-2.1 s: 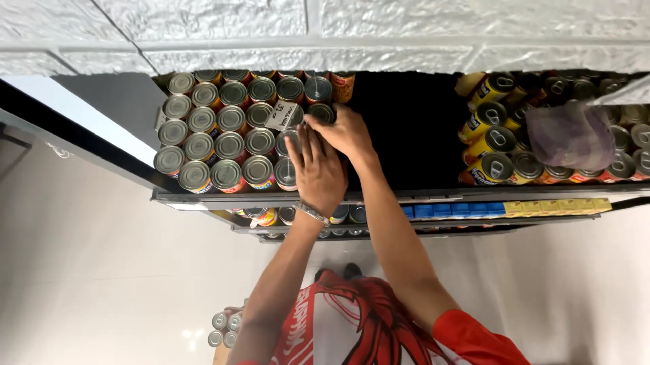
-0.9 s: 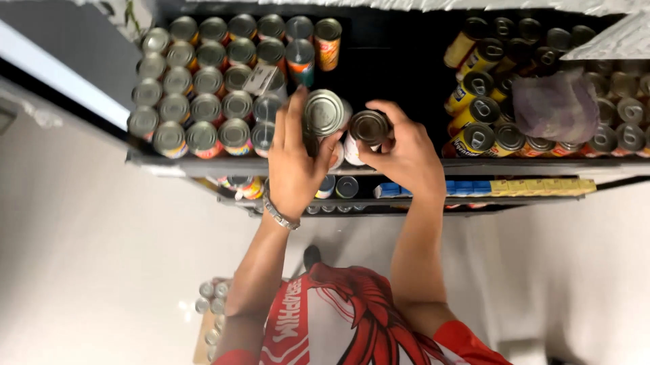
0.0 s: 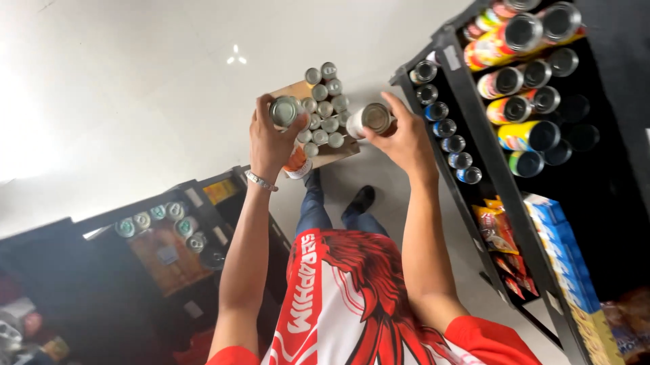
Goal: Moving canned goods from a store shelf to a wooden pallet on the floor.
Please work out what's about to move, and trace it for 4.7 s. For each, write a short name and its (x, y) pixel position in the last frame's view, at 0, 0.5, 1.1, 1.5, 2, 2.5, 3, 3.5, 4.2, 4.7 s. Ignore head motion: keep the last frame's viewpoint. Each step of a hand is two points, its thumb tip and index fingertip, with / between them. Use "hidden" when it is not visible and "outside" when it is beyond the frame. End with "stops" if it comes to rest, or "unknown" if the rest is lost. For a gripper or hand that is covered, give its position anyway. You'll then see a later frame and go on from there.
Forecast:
white-labelled can with silver lid: (285, 112) (252, 77) (284, 83) (282, 82) (264, 85) (276, 94) (276, 97) (276, 97) hidden hidden
white and orange can: (297, 162) (258, 123) (281, 113) (282, 112) (282, 112) (282, 112) (282, 112) (282, 112) hidden hidden
white can with dark lid: (370, 120) (297, 74) (297, 83) (297, 84) (282, 82) (283, 82) (287, 85) (287, 85) hidden hidden
left hand: (306, 116)/(274, 99) (261, 86)/(245, 65) (284, 89)/(285, 71) (283, 90)/(283, 67) (265, 76)/(264, 79) (268, 84)/(270, 87) (269, 102)/(264, 93) (402, 165)/(410, 159) outside outside
right hand: (363, 132)/(382, 96) (295, 79)/(298, 57) (297, 92)/(296, 75) (299, 86)/(294, 73) (281, 73)/(278, 71) (288, 73)/(285, 72) (334, 138)/(334, 129) (452, 207)/(458, 196) outside outside

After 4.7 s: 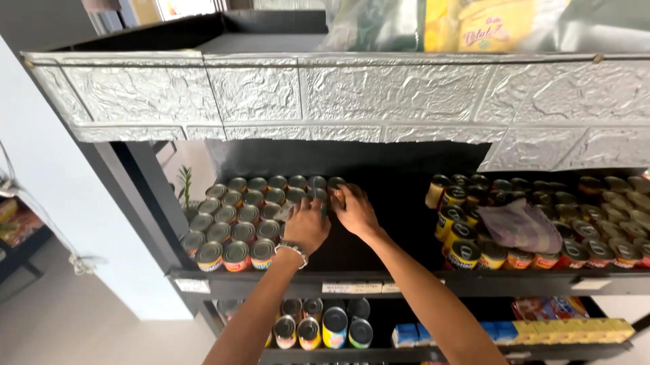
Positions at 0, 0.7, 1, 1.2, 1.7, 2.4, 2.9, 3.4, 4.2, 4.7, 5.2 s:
orange and yellow can: (335, 186) hidden hidden hidden hidden (325, 191) (346, 308) outside outside outside outside
teal twin pack of cans: (317, 191) (327, 200) (330, 203) (332, 205) (336, 209) (359, 218) (409, 321) outside outside outside outside
left hand: (327, 220)/(319, 193) (340, 208)/(307, 181) (336, 202)/(317, 179) (323, 207)/(312, 189) (321, 205)/(316, 185) (338, 206)/(329, 188) (350, 316)/(331, 274) outside outside outside outside
right hand: (332, 200)/(335, 182) (315, 183)/(339, 169) (313, 177)/(341, 160) (315, 180)/(339, 161) (318, 183)/(341, 172) (354, 205)/(369, 192) (404, 310)/(402, 274) outside outside outside outside

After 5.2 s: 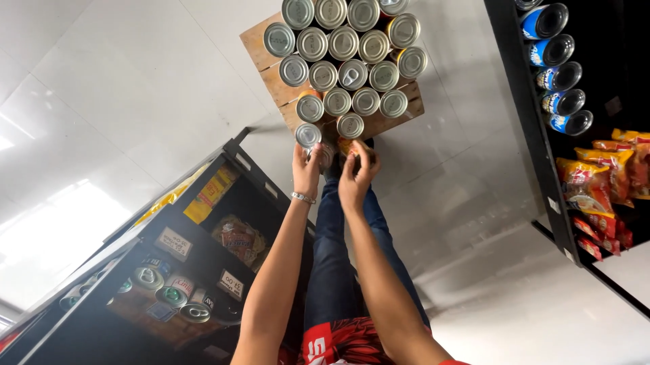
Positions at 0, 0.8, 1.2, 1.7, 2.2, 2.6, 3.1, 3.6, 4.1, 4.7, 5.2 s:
teal twin pack of cans: (315, 145) (324, 133) (315, 124) (323, 128) (323, 128) hidden hidden hidden hidden hidden hidden
small orange can with gold lid: (348, 148) (369, 131) (363, 118) hidden hidden hidden hidden hidden hidden hidden hidden
left hand: (322, 147)/(310, 134) (321, 137)/(311, 117) (317, 131)/(313, 126) (485, 202)/(491, 166) unknown
right hand: (349, 156)/(355, 143) (366, 138)/(385, 125) (359, 127)/(377, 114) (520, 185)/(535, 158) outside unknown

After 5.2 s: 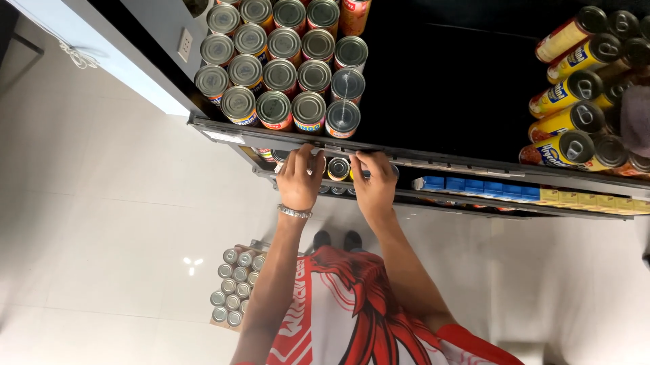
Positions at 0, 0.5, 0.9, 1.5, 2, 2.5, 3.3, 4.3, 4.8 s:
white paper price tag: (334, 151) (330, 151) (333, 157) (315, 150) stops
teal twin pack of cans: (345, 103) (345, 103) (345, 103) (345, 103) (345, 103) hidden hidden (354, 63) (347, 65)
left hand: (319, 153)/(310, 145) (311, 151)/(308, 145) (321, 164)/(319, 150) (296, 165)/(291, 152) (326, 163)/(323, 146) (376, 99)/(361, 62) (375, 99)/(359, 34) (395, 105)/(399, 72) (377, 107)/(375, 77)
right hand: (351, 158)/(359, 153) (347, 160)/(353, 156) (346, 164)/(351, 155) (337, 166)/(340, 152) (378, 142)/(381, 122) (376, 31)/(384, 3) outside (323, 3)/outside (319, 3)/outside

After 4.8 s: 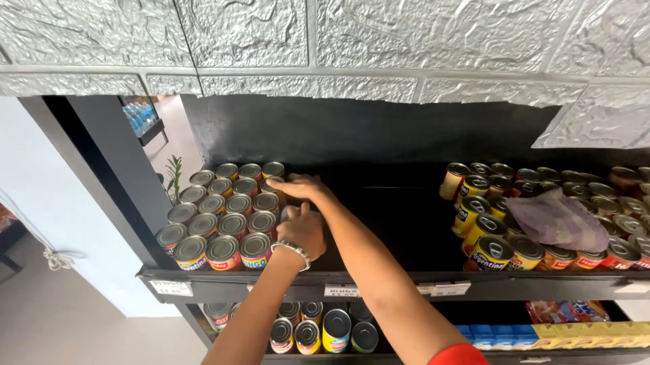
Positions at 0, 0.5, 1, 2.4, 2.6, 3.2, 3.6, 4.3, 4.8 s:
teal twin pack of cans: (290, 214) (290, 218) (294, 211) outside outside outside outside outside outside
white Holiday luncheon meat can: hidden hidden hidden (350, 347) outside outside outside outside outside
left hand: (320, 243)/(315, 220) (319, 239)/(313, 221) (324, 236)/(321, 206) outside outside outside outside outside outside
right hand: (269, 182)/(289, 177) (279, 202)/(298, 191) (303, 207)/(308, 205) (370, 353)/(298, 319) outside outside outside outside outside

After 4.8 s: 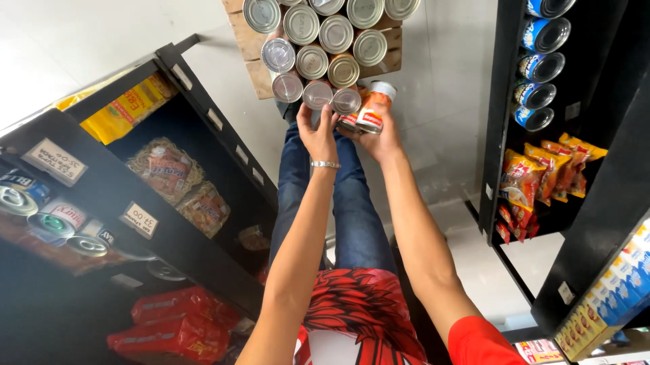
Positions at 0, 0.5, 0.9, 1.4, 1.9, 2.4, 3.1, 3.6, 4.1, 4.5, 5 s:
orange Holiday can: (352, 118) (372, 96) (373, 87) (368, 80) (370, 76) (370, 76) hidden hidden hidden hidden hidden
white Holiday luncheon meat can: (375, 107) (400, 90) (412, 68) (401, 55) (402, 39) (403, 31) (480, 143) hidden hidden hidden hidden
left hand: (324, 108)/(310, 100) (370, 121)/(356, 108) (373, 114)/(369, 103) (362, 105)/(365, 97) (365, 89)/(369, 83) (377, 96)/(377, 85) (366, 219)/(359, 145) outside unknown
right hand: (376, 102)/(356, 95) (405, 85)/(386, 78) (416, 59)/(398, 61) (411, 38)/(400, 58) (408, 37)/(398, 36) (402, 41)/(402, 24) (440, 233)/(494, 196) outside outside unknown

